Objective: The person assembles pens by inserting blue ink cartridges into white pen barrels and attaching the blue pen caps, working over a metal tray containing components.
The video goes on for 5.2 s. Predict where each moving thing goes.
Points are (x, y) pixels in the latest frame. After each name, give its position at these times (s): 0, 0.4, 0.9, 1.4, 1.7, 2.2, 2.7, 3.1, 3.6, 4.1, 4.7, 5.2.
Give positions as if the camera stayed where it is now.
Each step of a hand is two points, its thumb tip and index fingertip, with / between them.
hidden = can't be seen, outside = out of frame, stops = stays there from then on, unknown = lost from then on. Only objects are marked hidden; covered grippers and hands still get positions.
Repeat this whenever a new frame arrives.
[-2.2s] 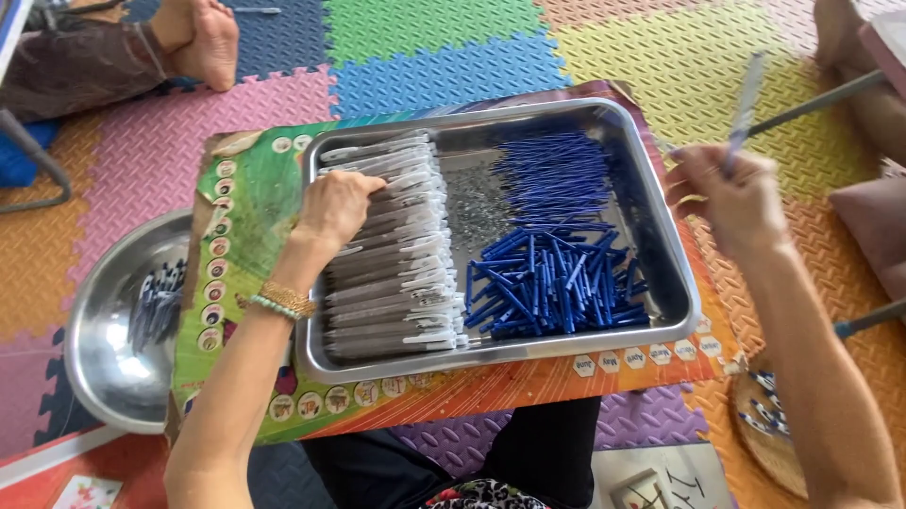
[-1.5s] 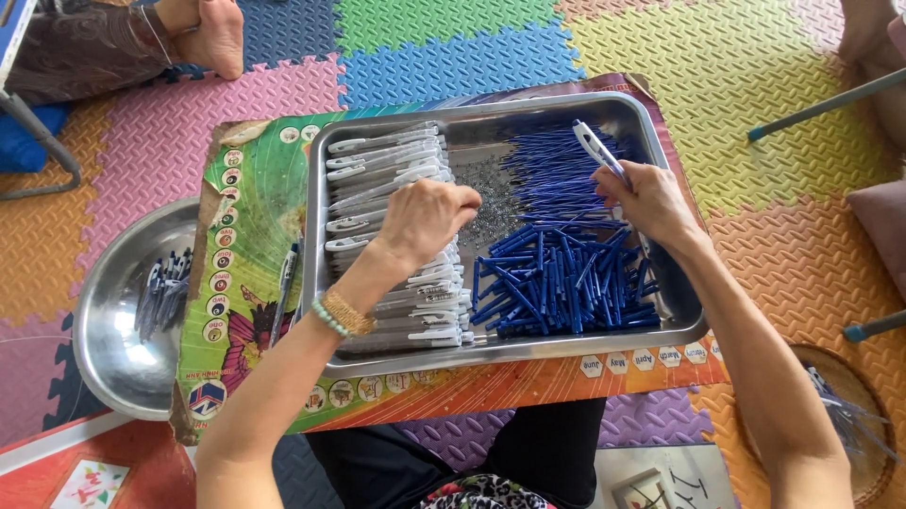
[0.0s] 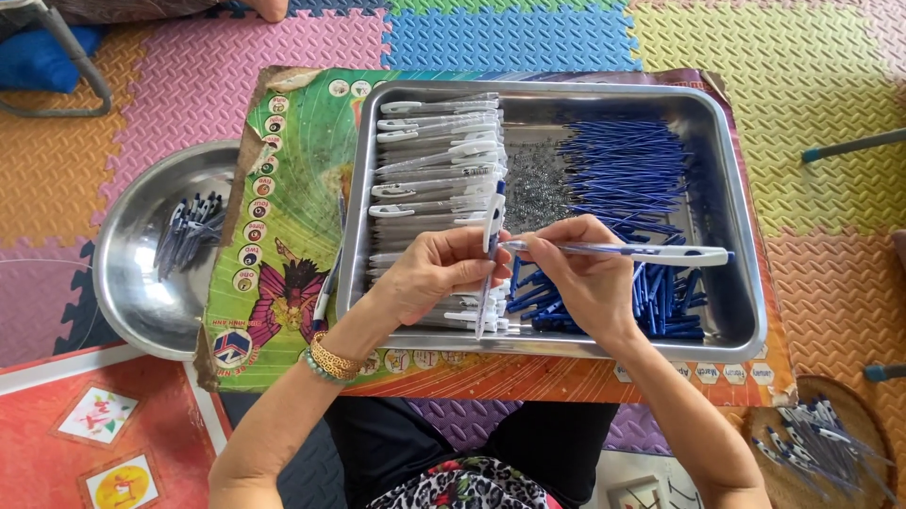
white and clear pen with blue button: (630, 253) (621, 250) (601, 303) (642, 197) (632, 190) (640, 215) (614, 193) (648, 191) (679, 158) (685, 166) (692, 190) (687, 195)
white and clear pen barrel: (490, 260) (495, 263) (496, 269) (507, 288) (511, 306) (475, 298) (573, 231) (474, 172) (558, 186) (506, 156) (427, 119) (444, 157)
blue plastic pen plunger: (500, 188) (507, 191) (509, 192) (560, 218) (566, 247) hidden hidden hidden hidden hidden hidden hidden
thin blue ink cartridge: hidden hidden hidden hidden hidden hidden hidden (573, 213) (597, 198) hidden hidden hidden
left hand: (493, 266)/(506, 235) (498, 271)/(511, 230) (503, 271)/(509, 233) (519, 293)/(540, 260) (517, 313)/(546, 261) (488, 307)/(518, 251) (562, 214)/(546, 221) (488, 185)/(502, 194) (553, 204)/(559, 186) (513, 160)/(520, 143) (412, 111)/(374, 79) (433, 187)/(425, 160)
right hand: (524, 244)/(533, 235) (517, 242)/(527, 238) (514, 258)/(519, 258) (561, 227)/(542, 219) (567, 235)/(555, 243) (633, 249)/(631, 255) (584, 197)/(550, 201) (605, 221)/(592, 214) (622, 205)/(610, 200) (669, 185)/(670, 161) (665, 199)/(653, 193) (661, 205)/(648, 201)

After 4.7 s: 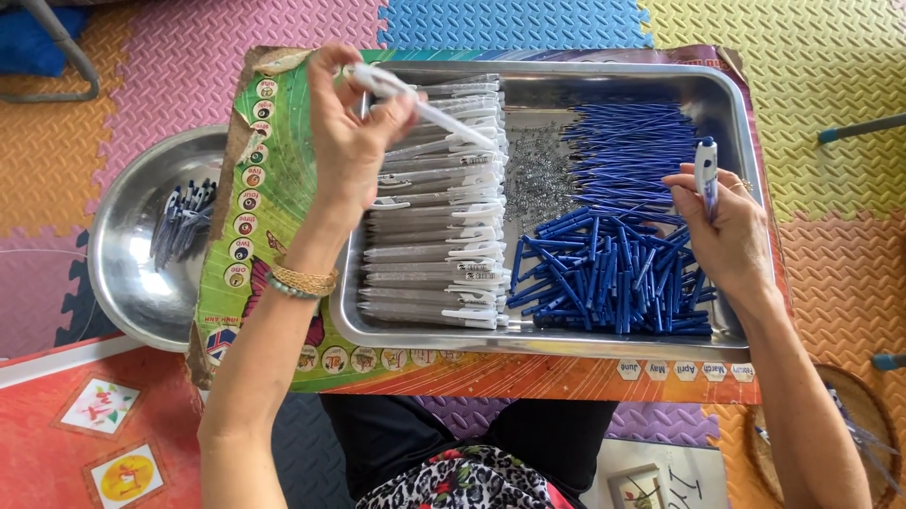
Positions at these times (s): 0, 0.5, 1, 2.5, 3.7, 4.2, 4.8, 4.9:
white and clear pen with blue button: (706, 181) (701, 186) (701, 188) (618, 235) (665, 284) (691, 312) (751, 129) (765, 147)
white and clear pen barrel: (422, 106) (442, 145) hidden hidden hidden hidden hidden hidden
white and clear pen barrel: (315, 292) (315, 292) (315, 292) (536, 293) (524, 287) (519, 296) (496, 323) (482, 318)
blue plastic pen plunger: hidden hidden (298, 331) hidden (546, 215) (562, 220) (654, 226) (674, 236)
left hand: (406, 98)/(363, 63) (431, 178)/(422, 148) (345, 240)/(334, 222) (531, 313)/(555, 282) (533, 291)/(545, 249) (535, 293)/(550, 256) (510, 327)/(540, 291) (497, 322)/(532, 291)
right hand: (677, 190)/(664, 183) (672, 196)/(659, 191) (671, 199)/(658, 191) (583, 258)/(565, 257) (549, 265)/(560, 264) (568, 266)/(573, 282) (703, 184)/(681, 207) (712, 196)/(692, 221)

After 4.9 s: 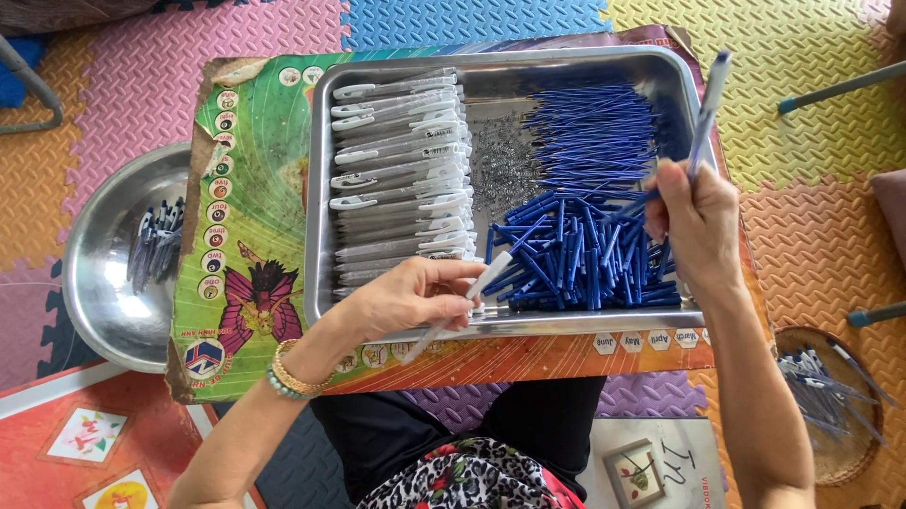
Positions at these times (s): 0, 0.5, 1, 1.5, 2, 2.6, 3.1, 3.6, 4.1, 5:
white and clear pen with blue button: (708, 116) (584, 165) (690, 97) (720, 74) (711, 106) (567, 140) (463, 179) (561, 164) (512, 193) (615, 164)
white and clear pen barrel: (457, 307) (470, 282) (457, 161) (512, 156) (395, 142) (428, 212) hidden hidden hidden hidden
white and clear pen barrel: hidden hidden hidden hidden hidden hidden hidden (244, 209) (383, 239) (511, 267)
blue plastic pen plunger: hidden hidden hidden hidden hidden hidden hidden (274, 287) (468, 217) (532, 193)
left hand: (470, 308)/(503, 275) (485, 283)/(513, 250) (476, 175)/(484, 176) (513, 173)/(520, 163) (396, 127)/(396, 111) (372, 209)/(351, 165) (315, 243)/(311, 220) (258, 221)/(248, 184) (421, 245)/(392, 233) (515, 278)/(528, 250)
right hand: (664, 168)/(650, 194) (571, 213)/(559, 220) (657, 131)/(643, 134) (676, 118)/(659, 117) (678, 149)/(662, 145) (551, 193)/(540, 168) (465, 228)/(461, 191) (542, 186)/(510, 214) (504, 221)/(478, 200) (583, 184)/(538, 204)

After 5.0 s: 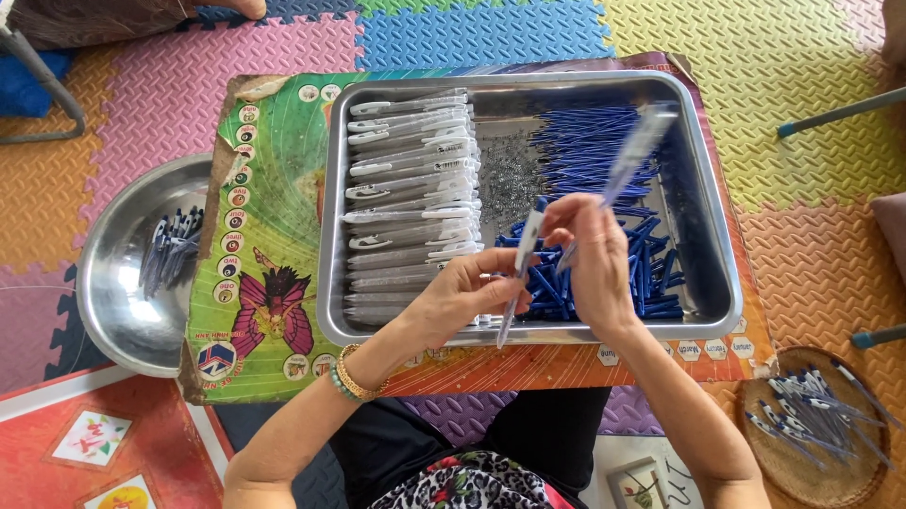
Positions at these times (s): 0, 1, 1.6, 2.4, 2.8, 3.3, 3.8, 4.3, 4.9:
white and clear pen with blue button: (619, 178) (625, 239) (652, 297) (669, 175) (591, 181) (616, 167) (626, 149) (647, 155) (628, 182)
white and clear pen barrel: (518, 276) (507, 278) (504, 278) (475, 311) (495, 228) (458, 168) (518, 191) (456, 185) (393, 222)
blue plastic pen plunger: (539, 205) (511, 203) (528, 201) (615, 254) hidden hidden hidden hidden hidden
thin blue ink cartridge: hidden hidden hidden hidden hidden (559, 204) (581, 194) hidden hidden
left hand: (522, 286)/(535, 260) (515, 278)/(523, 240) (518, 274)/(524, 244) (491, 311)/(521, 278) (513, 235)/(532, 235) (470, 176)/(491, 188) (509, 201)/(524, 194) (456, 198)/(467, 173) (364, 213)/(326, 182)
right hand: (588, 197)/(544, 215) (530, 253)/(535, 245) (538, 259)/(546, 270) (638, 215)/(627, 235) (569, 213)/(535, 219) (592, 209)/(581, 207) (604, 195)/(599, 192) (646, 179)/(649, 161) (618, 204)/(610, 193)

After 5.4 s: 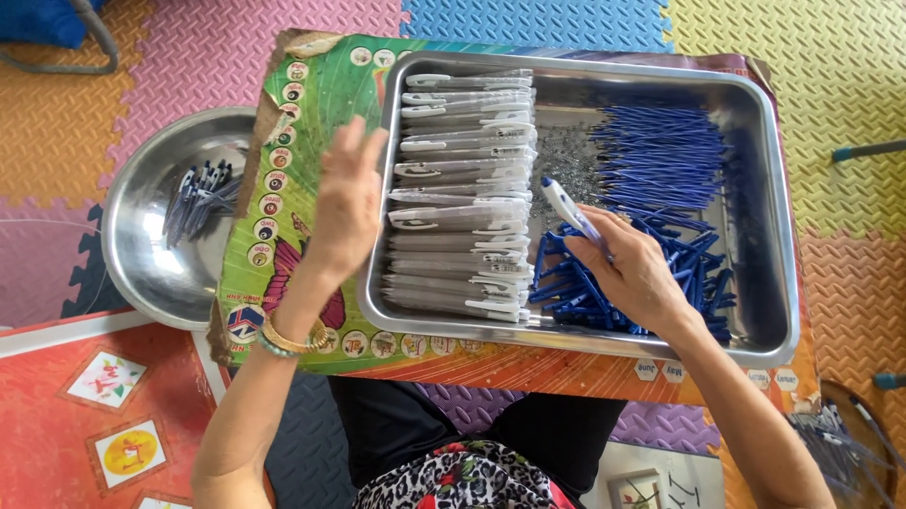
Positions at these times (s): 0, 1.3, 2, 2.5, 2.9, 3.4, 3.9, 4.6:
white and clear pen with blue button: (572, 215) (470, 229) (661, 172) (706, 225) (715, 226) (589, 319) (701, 236) (705, 194)
white and clear pen barrel: hidden hidden (350, 185) (553, 229) (572, 234) (558, 230) (566, 279) (540, 330)
blue plastic pen plunger: hidden hidden (340, 109) (579, 148) (595, 156) (584, 159) (629, 217) hidden
left hand: (375, 172)/(388, 128) (383, 213)/(395, 193) (361, 190)/(357, 152) (559, 235)/(577, 196) (578, 237)/(593, 201) (571, 232)/(577, 203) (573, 283)/(602, 264) (557, 330)/(603, 257)
right hand: (572, 242)/(567, 219) (495, 232)/(488, 199) (588, 182)/(560, 197) (585, 216)/(598, 204) (596, 212)/(607, 202) (572, 249)/(568, 241) (644, 219)/(629, 190) (700, 222)/(696, 233)

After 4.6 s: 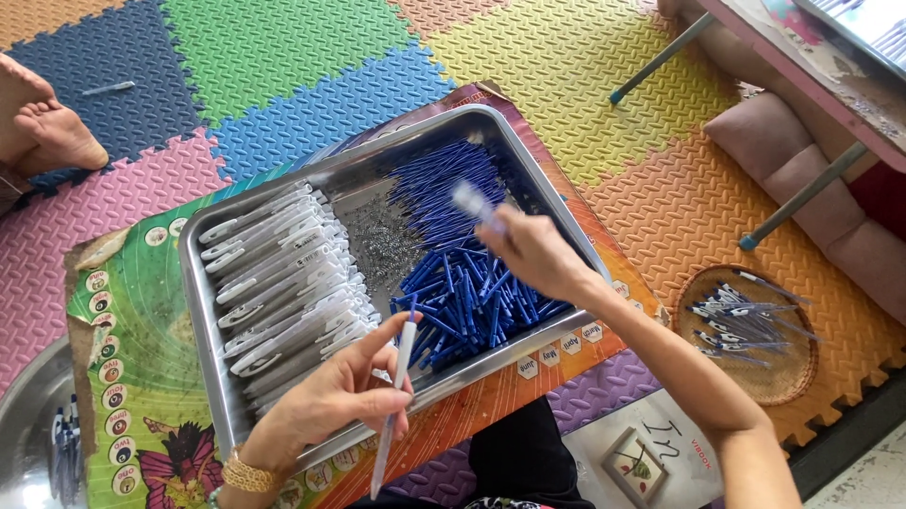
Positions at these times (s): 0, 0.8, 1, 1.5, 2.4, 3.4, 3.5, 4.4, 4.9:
white and clear pen with blue button: (478, 209) (471, 227) (496, 197) (520, 127) (505, 148) (498, 156) (502, 157) (500, 160) (498, 163)
white and clear pen barrel: (392, 407) (398, 385) (396, 387) (374, 335) (325, 250) hidden hidden hidden hidden
thin blue ink cartridge: (413, 305) (435, 283) (446, 273) hidden hidden hidden hidden hidden hidden
left hand: (404, 399)/(417, 310) (417, 370)/(431, 295) (417, 374)/(433, 300) (397, 324)/(405, 267) (347, 255)/(350, 255) (268, 308)/(257, 287) (307, 309)/(297, 279) (244, 365)/(244, 334) (262, 380)/(249, 339)
right hand: (488, 232)/(493, 240) (445, 256)/(429, 263) (465, 232)/(452, 245) (496, 155)/(485, 167) (491, 169)/(493, 158) (485, 181)/(477, 184) (487, 182)/(478, 184) (483, 190)/(476, 192) (486, 190)/(476, 190)

